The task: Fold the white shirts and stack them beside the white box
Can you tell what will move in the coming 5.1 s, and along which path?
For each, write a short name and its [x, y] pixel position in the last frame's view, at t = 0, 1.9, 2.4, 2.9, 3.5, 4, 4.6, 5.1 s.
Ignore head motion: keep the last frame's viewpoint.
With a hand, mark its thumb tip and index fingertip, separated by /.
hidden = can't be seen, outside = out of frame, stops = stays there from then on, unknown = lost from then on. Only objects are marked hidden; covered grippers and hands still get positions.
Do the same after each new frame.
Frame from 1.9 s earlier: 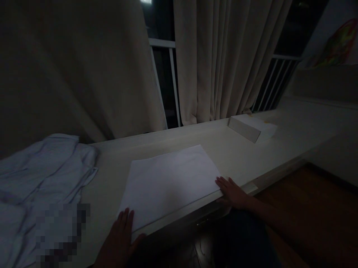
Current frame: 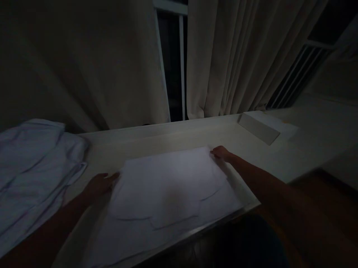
right hand: [209, 150]/[213, 152] [179, 181]/[179, 175] [179, 181]/[178, 176] [173, 182]/[172, 176] [167, 178]/[166, 173] [168, 177]/[166, 174] [167, 177]/[166, 174] [145, 173]/[146, 169]

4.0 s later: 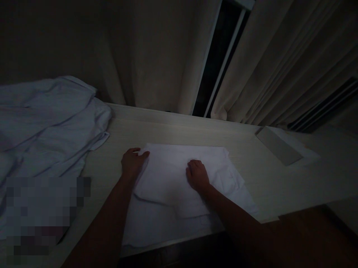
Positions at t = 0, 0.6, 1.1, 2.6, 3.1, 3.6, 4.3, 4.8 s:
white shirt: [185, 190] [184, 191] [183, 188] [190, 195] stops
left hand: [148, 153]/[140, 151] [148, 153]/[141, 152] [145, 154]/[142, 153] [138, 173]/[140, 174] [140, 174]/[139, 176] [140, 175]/[139, 178] [141, 176]/[139, 174] [140, 176]/[141, 179]
right hand: [189, 169]/[187, 165] [189, 169]/[188, 165] [170, 159]/[171, 155] [140, 158]/[144, 157] [142, 159]/[144, 158] [143, 156]/[144, 158] [144, 159]/[142, 162] [143, 159]/[145, 161]

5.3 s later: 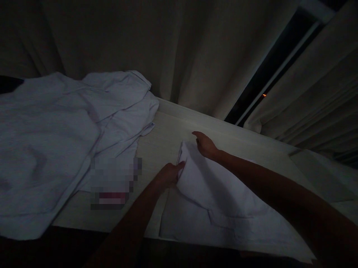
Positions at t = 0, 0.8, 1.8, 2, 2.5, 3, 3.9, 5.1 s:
white shirt: [223, 198] [217, 190] [227, 192] [227, 190] [228, 191] [228, 191] [228, 191] [254, 194]
left hand: [185, 167]/[180, 176] [177, 179]/[174, 180] [166, 213]/[160, 212] [163, 216]/[157, 215] [193, 209]/[186, 185] [222, 222]/[221, 197] [233, 219]/[233, 200] [288, 207]/[275, 202]
right hand: [196, 142]/[190, 134] [183, 155]/[184, 144] unknown

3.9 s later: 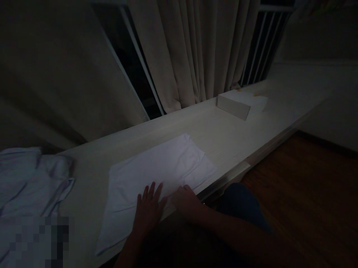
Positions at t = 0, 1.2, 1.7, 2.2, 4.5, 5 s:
white shirt: [153, 182] [165, 171] [165, 171] [165, 170] [154, 176] [156, 181]
left hand: [164, 199]/[162, 185] [202, 155]/[197, 157] [202, 151]/[198, 152] [203, 161]/[203, 159] [188, 155]/[181, 146] [186, 154]/[181, 146]
right hand: [173, 204]/[174, 204] [205, 152]/[204, 149] [199, 154]/[198, 156] [208, 152]/[205, 150] [189, 133]/[190, 132] [184, 151]/[187, 143]

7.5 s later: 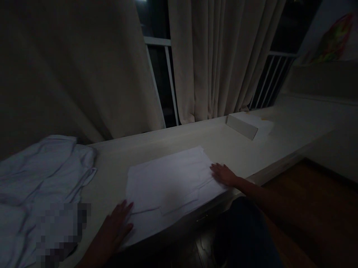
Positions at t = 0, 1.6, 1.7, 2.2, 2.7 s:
left hand: [129, 226]/[131, 206] [120, 233]/[134, 213] [123, 230]/[136, 210] [133, 218]/[137, 206] [128, 223]/[134, 213]
right hand: [215, 173]/[212, 166] [234, 190]/[221, 182] [234, 190]/[221, 182] [224, 187]/[218, 183] [222, 186]/[216, 183]

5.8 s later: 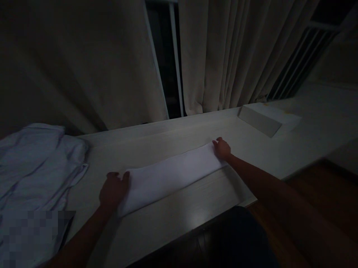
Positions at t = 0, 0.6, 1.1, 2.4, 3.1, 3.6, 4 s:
right hand: [213, 143]/[215, 142] [191, 178]/[193, 164] [194, 177]/[196, 164] [220, 156]/[223, 156] [222, 154]/[224, 153] [208, 161]/[213, 153] [211, 165]/[217, 156]

